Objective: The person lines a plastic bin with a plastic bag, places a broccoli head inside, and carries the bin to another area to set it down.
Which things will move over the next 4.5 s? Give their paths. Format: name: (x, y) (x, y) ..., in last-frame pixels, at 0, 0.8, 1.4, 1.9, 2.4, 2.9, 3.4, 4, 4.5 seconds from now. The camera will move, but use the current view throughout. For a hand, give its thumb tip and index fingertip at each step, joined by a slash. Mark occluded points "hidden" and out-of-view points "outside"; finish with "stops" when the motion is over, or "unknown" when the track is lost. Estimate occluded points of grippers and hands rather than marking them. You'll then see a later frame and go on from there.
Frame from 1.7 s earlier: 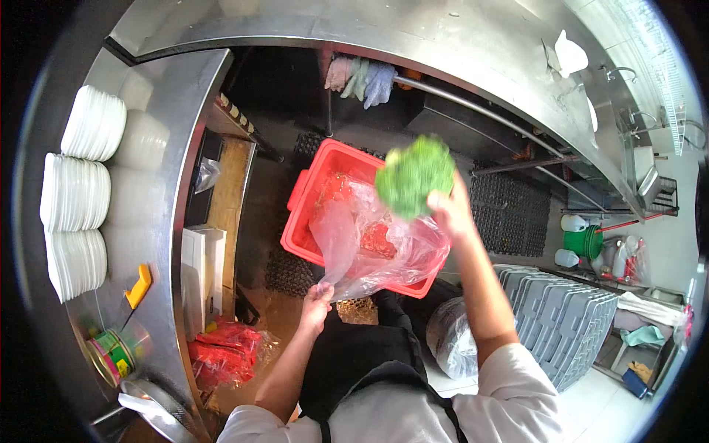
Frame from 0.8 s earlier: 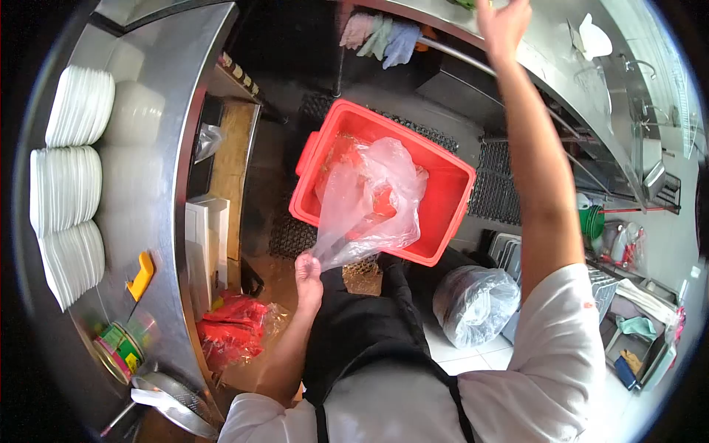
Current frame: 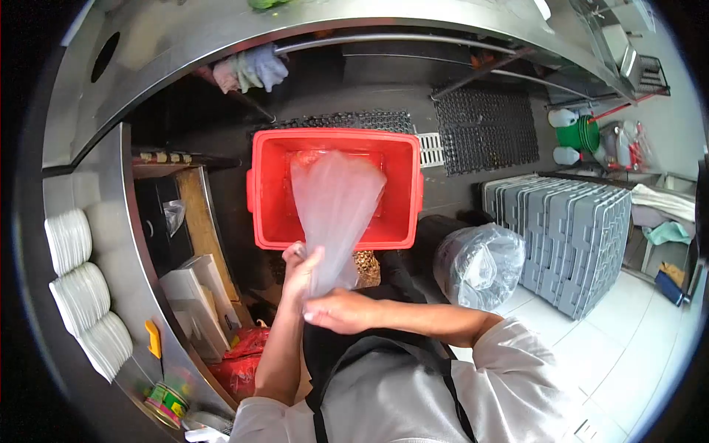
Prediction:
large clear plastic bag: (335, 210) (337, 208) (439, 195) (608, 186) (531, 119) (468, 146) (459, 163) stops
left hand: (318, 248)/(312, 246) (342, 282)/(333, 259) (304, 297)/(277, 281) (302, 296)/(288, 291) (327, 312)/(318, 310) (326, 334)/(319, 333) (342, 290)/(335, 288) (346, 297)/(337, 294) (346, 296)/(337, 294)
right hand: (311, 320)/(315, 318) (315, 249)/(322, 253) (396, 184)/(385, 175) unknown

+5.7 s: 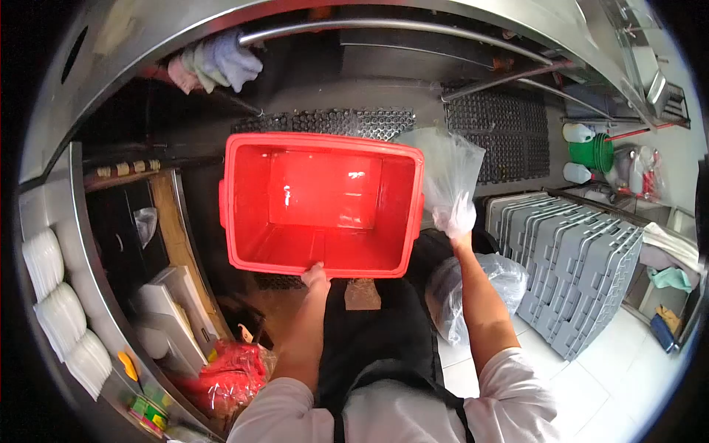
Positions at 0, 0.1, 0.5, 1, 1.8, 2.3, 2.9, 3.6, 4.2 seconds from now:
large clear plastic bag: (448, 175) (446, 174) (439, 174) (485, 163) (618, 205) hidden (652, 57) (660, 55) hidden
red plastic bin: (321, 205) (316, 206) (280, 183) (563, 35) stops
left hand: (320, 260)/(316, 261) (320, 261)/(315, 262) (258, 232)/(254, 230) (328, 301)/(299, 284) (597, 202)/(592, 175) unknown
right hand: (442, 213)/(461, 194) (440, 209)/(462, 186) (451, 220)/(459, 209) (513, 193)/(509, 187) (628, 275)/(635, 278) (677, 202)/(673, 174) unknown

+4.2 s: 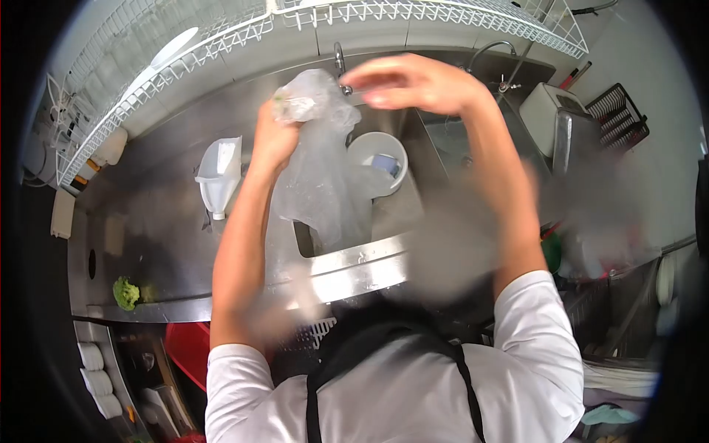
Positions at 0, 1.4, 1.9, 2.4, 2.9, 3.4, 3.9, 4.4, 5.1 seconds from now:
large clear plastic bag: (316, 161) hidden hidden hidden (326, 156) (336, 167) (204, 292) outside (339, 442)

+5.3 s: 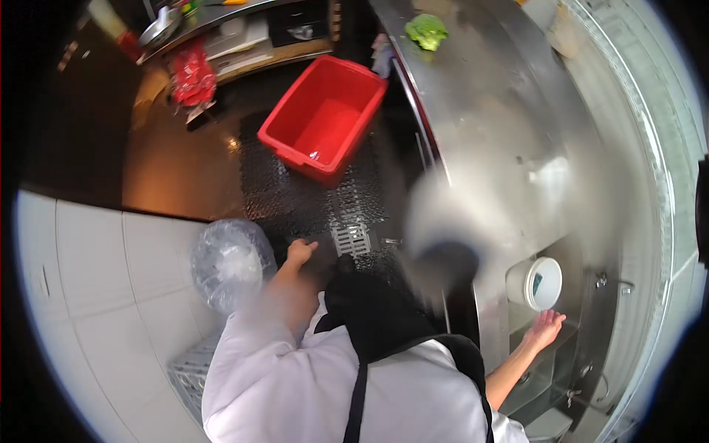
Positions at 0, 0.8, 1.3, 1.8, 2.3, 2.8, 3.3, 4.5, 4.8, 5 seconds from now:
white cut-open jug scoop: (551, 177) (551, 177) (551, 177) (551, 177) (559, 177) (588, 240) (539, 405) (541, 388) (560, 358) (562, 309)
left hand: (317, 244)/(306, 244) (360, 260)/(354, 261) (396, 302)/(392, 297) (414, 302)/(405, 291) (346, 301)/(335, 295) (330, 290)/(326, 289) (376, 278)/(371, 279) (365, 324)/(361, 316) (363, 332)/(355, 322) (375, 338)/(363, 328)
right hand: (565, 315)/(557, 311) (537, 410)/(531, 414) (527, 399)/(530, 402) (555, 364)/(555, 363) (543, 170)/(554, 163) (594, 271)/(597, 272) (555, 412)/(546, 418) (541, 409)/(540, 406) (563, 391)/(562, 386) (569, 359)/(567, 356)

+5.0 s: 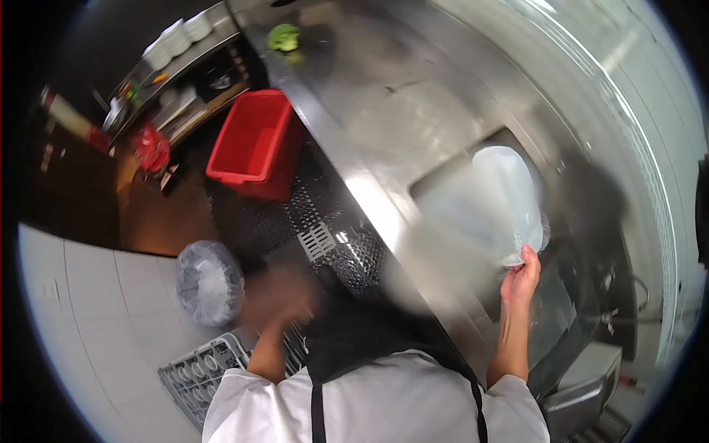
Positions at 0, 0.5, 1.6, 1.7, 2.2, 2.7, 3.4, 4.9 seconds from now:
white cut-open jug scoop: (506, 205) (268, 130) (256, 100) (271, 87) (561, 313) (555, 339) (572, 327) hidden
left hand: (308, 299)/(300, 294) (259, 263)/(256, 258) (195, 251)/(191, 244) (202, 247)/(198, 239) (285, 249)/(281, 248) (280, 266)/(277, 267) (291, 274)/(288, 273) (187, 186)/(185, 190)
right hand: (526, 251)/(522, 248) (269, 136)/(271, 140) (243, 84)/(245, 87) (261, 73)/(264, 80) (567, 312)/(564, 320) (572, 335)/(560, 353) (548, 340)/(556, 347) (234, 101)/(242, 94)

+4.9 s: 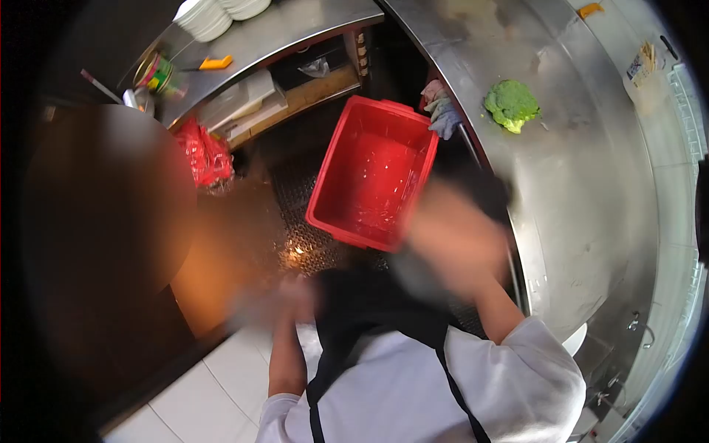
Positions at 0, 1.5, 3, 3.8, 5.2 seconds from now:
red plastic bin: (373, 174) (361, 180) (398, 261) (409, 273) (393, 239)
left hand: (305, 278)/(296, 275) (321, 154)/(324, 154) (422, 294)/(423, 281) (421, 294)/(423, 284) (366, 195)/(364, 206)
right hand: (433, 218)/(444, 203) (326, 231)/(328, 239) (397, 303)/(384, 306) stops

